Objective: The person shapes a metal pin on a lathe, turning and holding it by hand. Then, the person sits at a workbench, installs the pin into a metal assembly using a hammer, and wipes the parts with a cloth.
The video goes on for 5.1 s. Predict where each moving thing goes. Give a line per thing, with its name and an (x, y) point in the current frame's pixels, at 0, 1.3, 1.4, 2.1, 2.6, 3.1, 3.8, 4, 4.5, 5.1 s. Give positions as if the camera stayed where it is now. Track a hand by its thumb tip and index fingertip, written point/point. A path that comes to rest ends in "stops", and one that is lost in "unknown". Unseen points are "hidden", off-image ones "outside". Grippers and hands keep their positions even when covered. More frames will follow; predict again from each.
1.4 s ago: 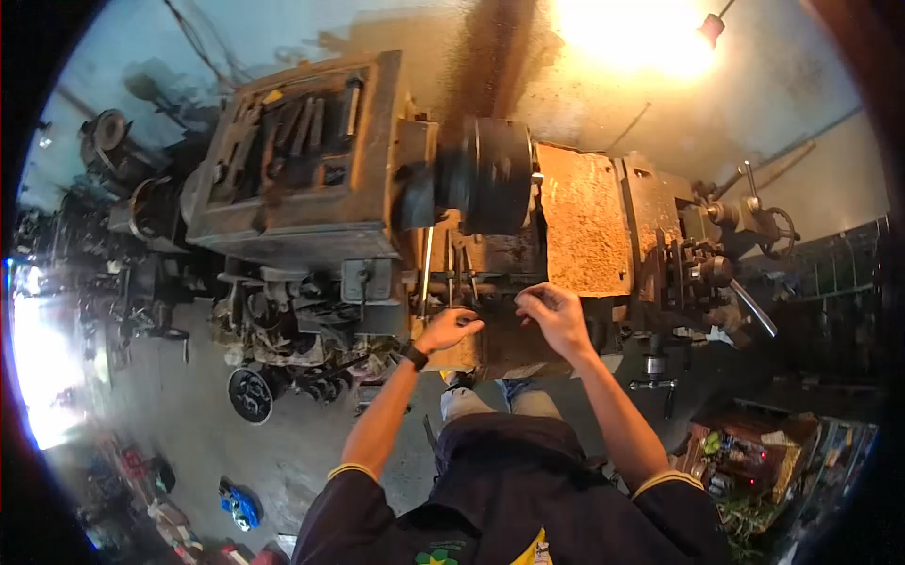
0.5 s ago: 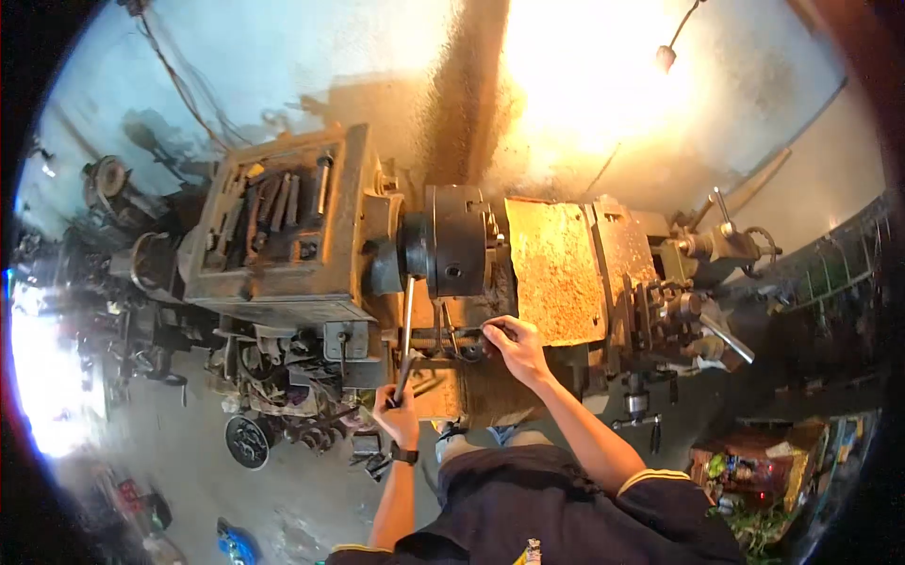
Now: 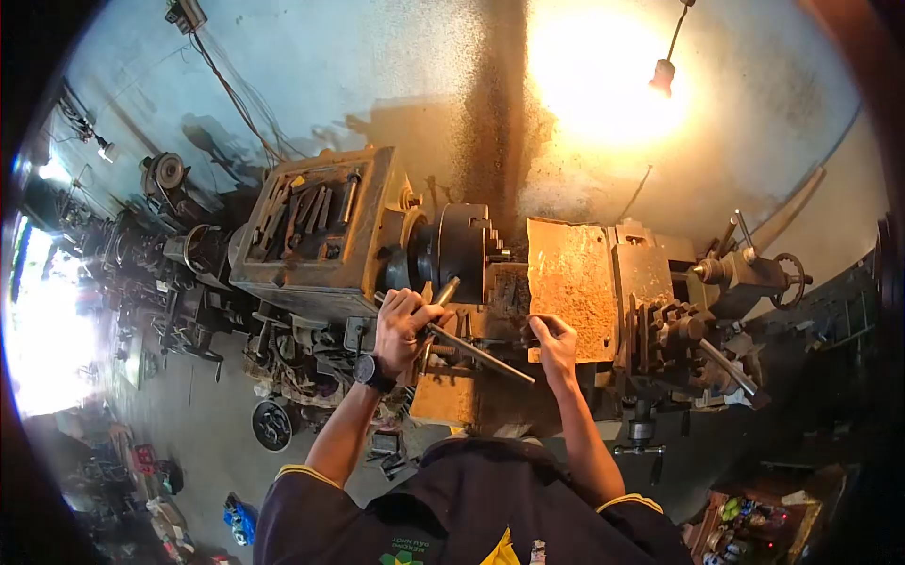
T-handle chuck key: (436, 325) (469, 213) (477, 221) (455, 236) (455, 236) (455, 236) hidden hidden hidden hidden
short steel pin: (505, 253) (505, 253) (505, 253) (513, 287) (418, 404) (323, 556) outside (202, 562) (132, 480) (102, 408)
left hand: (445, 318)/(439, 311) (476, 220)/(451, 223) (478, 228)/(455, 227) (462, 370)/(460, 354) (409, 421)/(413, 398) outside/(319, 555) outside outside/(199, 560) (133, 485)/(131, 481) (101, 412)/(101, 408)
right hand: (533, 320)/(528, 320) (541, 177)/(549, 172) (517, 235)/(529, 228) (520, 292)/(513, 288) (419, 416)/(422, 393) (331, 562)/(320, 550) outside (205, 562)/(200, 558) (133, 482)/(132, 479) (103, 409)/(102, 406)

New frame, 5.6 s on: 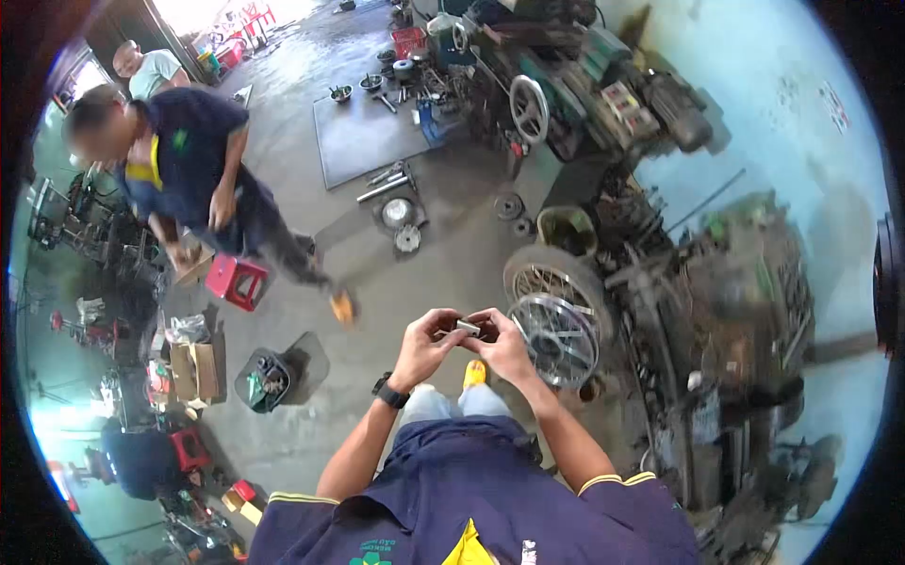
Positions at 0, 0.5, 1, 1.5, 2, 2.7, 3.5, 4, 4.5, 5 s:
short steel pin: (468, 328) (403, 70) (386, 21) (349, 24) (328, 61) (366, 82) (364, 73) hidden hidden hidden
short steel pin: hidden hidden hidden hidden (346, 86) (346, 86) (346, 46) (347, 15) outside outside
left hand: (461, 334)/(457, 319) (397, 76)/(400, 71) (382, 23)/(382, 24) (348, 29)/(349, 30) (328, 67)/(328, 68) (343, 77)/(343, 78) (348, 78)/(346, 79) (345, 11)/(345, 10) outside outside
right hand: (460, 340)/(468, 322) (408, 77)/(408, 71) (383, 27)/(389, 27) (346, 26)/(353, 27) (328, 65)/(331, 65) (367, 84)/(369, 83) (359, 79)/(360, 79) (352, 14)/(349, 18) outside outside

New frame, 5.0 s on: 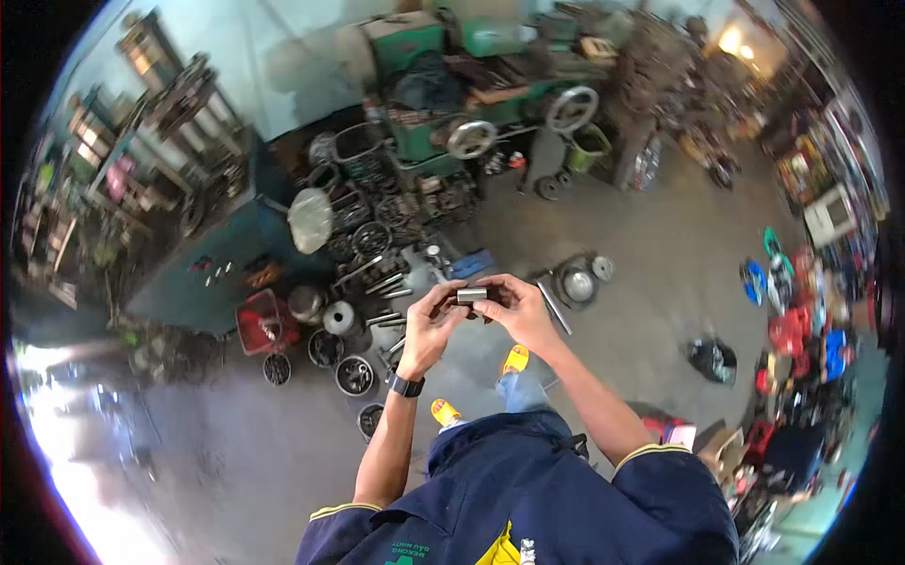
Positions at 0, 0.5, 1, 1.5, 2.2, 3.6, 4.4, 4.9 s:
short steel pin: (472, 294) (655, 229) (677, 191) (713, 198) (751, 154) (776, 118) (787, 115) (774, 95)
left hand: (466, 309)/(464, 284) (646, 234)/(647, 225) (672, 191)/(673, 187) (711, 193)/(710, 193) (749, 153)/(748, 154) (775, 118)/(774, 118) (786, 115)/(785, 116) (774, 94)/(773, 93)
right hand: (478, 307)/(478, 286) (658, 238)/(658, 227) (677, 197)/(679, 193) (713, 202)/(715, 200) (754, 158)/(752, 157) (774, 119)/(774, 119) (787, 117)/(786, 117) (774, 95)/(772, 95)

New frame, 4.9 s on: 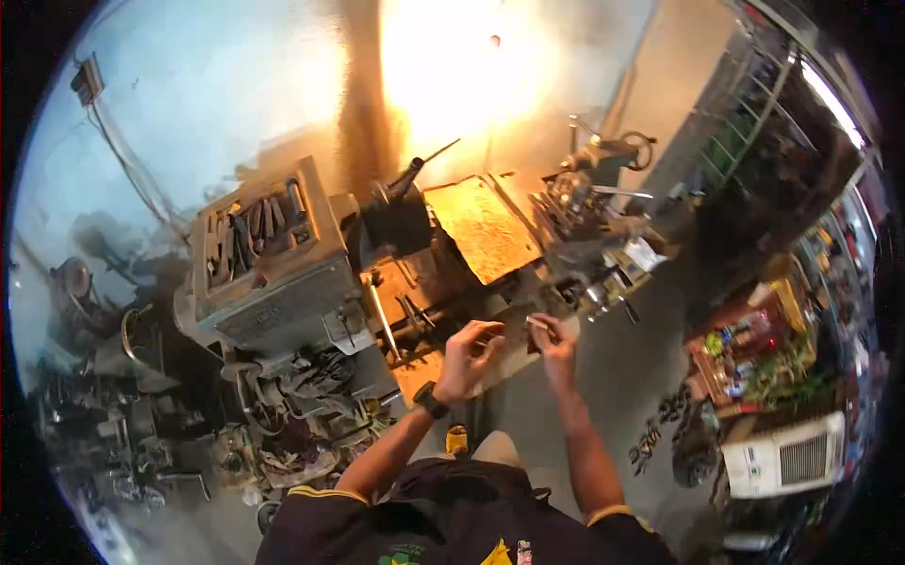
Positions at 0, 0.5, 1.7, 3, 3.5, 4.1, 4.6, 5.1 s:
T-handle chuck key: (412, 169) (412, 169) (387, 186) (440, 275) (395, 316) (407, 314) stops
short steel pin: (537, 323) (455, 201) (426, 201) stops
dark sandpaper strip: hidden (244, 236) (244, 236) (244, 236) (244, 236) (244, 236) (243, 224) (478, 189)
left hand: (502, 339)/(503, 326) (419, 186)/(407, 162) (339, 176)/(358, 171) (454, 277)/(440, 273) (403, 324)/(402, 327) (385, 281)/(381, 277) (348, 343)/(340, 345) (347, 325)/(344, 333)
right hand: (536, 324)/(533, 317) (455, 203)/(449, 204) (422, 203)/(418, 204) (494, 168)/(488, 169) (487, 281)/(484, 278) (331, 201)/(325, 199) (244, 215)/(237, 214) (481, 186)/(485, 195)

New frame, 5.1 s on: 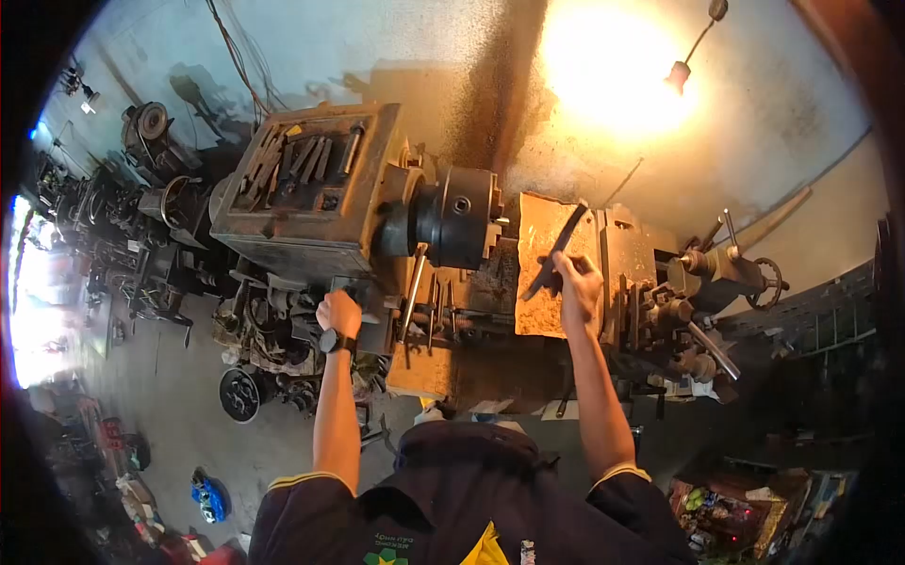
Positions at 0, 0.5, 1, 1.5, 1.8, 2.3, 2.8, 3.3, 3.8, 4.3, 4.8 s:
dark sandpaper strip: (556, 251) (529, 274) (517, 230) (503, 236) (500, 239) (500, 238) (499, 244) (499, 242) (497, 243) (508, 276) (485, 318)
left hand: (351, 301)/(343, 308) (521, 323)/(508, 324) (512, 246)/(519, 243) (506, 239)/(513, 236) (505, 243)/(511, 240) (507, 242)/(514, 240) (507, 242)/(516, 242) (506, 241)/(513, 241) (506, 242)/(515, 242) (511, 313)/(508, 302) (349, 319)/(340, 299)
right hand: (559, 252)/(558, 265) (539, 252)/(539, 254) (517, 219)/(518, 211) (506, 230)/(509, 219) (506, 230)/(506, 218) (506, 233)/(506, 217) (508, 232)/(505, 217) (508, 229)/(505, 215) (507, 229)/(506, 217) (523, 279)/(531, 275) (496, 323)/(498, 314)

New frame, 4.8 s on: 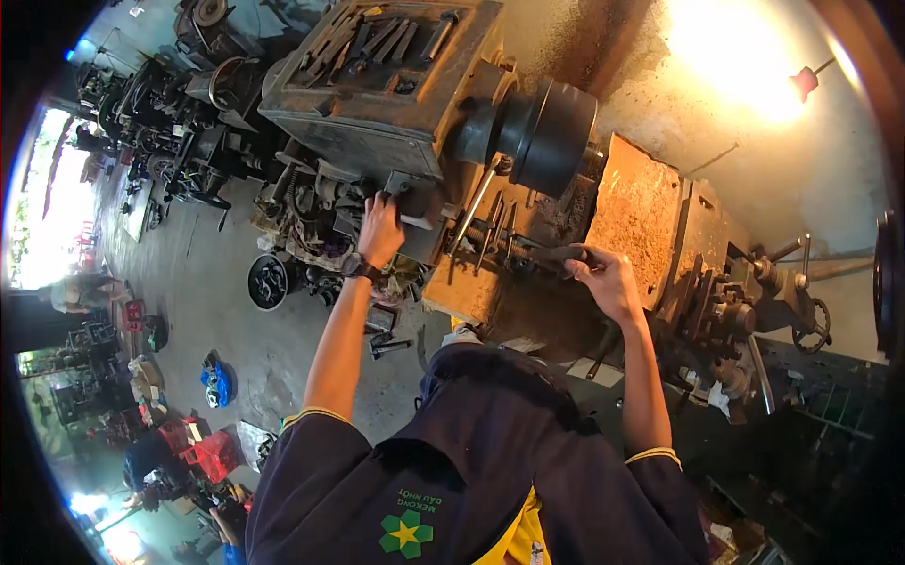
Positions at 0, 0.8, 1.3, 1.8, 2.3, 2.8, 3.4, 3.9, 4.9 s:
T-handle chuck key: (489, 230) (489, 230) (489, 230) (485, 231) (485, 134) (581, 18) (596, 35) (600, 82) (608, 77)
short steel pin: (600, 154) (600, 154) (600, 154) (600, 154) (600, 154) (600, 154) (600, 154) (600, 154) (616, 171)
dark sandpaper strip: (557, 254) outside (359, 38) stops
left hand: (400, 220)/(395, 196) (348, 9)/(341, 9) (501, 267)/(499, 260) (474, 251)/(470, 257) (482, 107)/(467, 118) (595, 19)/(579, 18) (631, 43)/(584, 20) (615, 91)/(575, 78) (628, 84)/(589, 72)
right hand: (569, 264)/(572, 255) (546, 236)/(545, 217) (545, 271)/(546, 274) (562, 268)/(558, 271) (591, 229)/(585, 230) (626, 290)/(619, 287) (632, 294)/(626, 287) (729, 71)/(728, 62) (618, 171)/(610, 167)

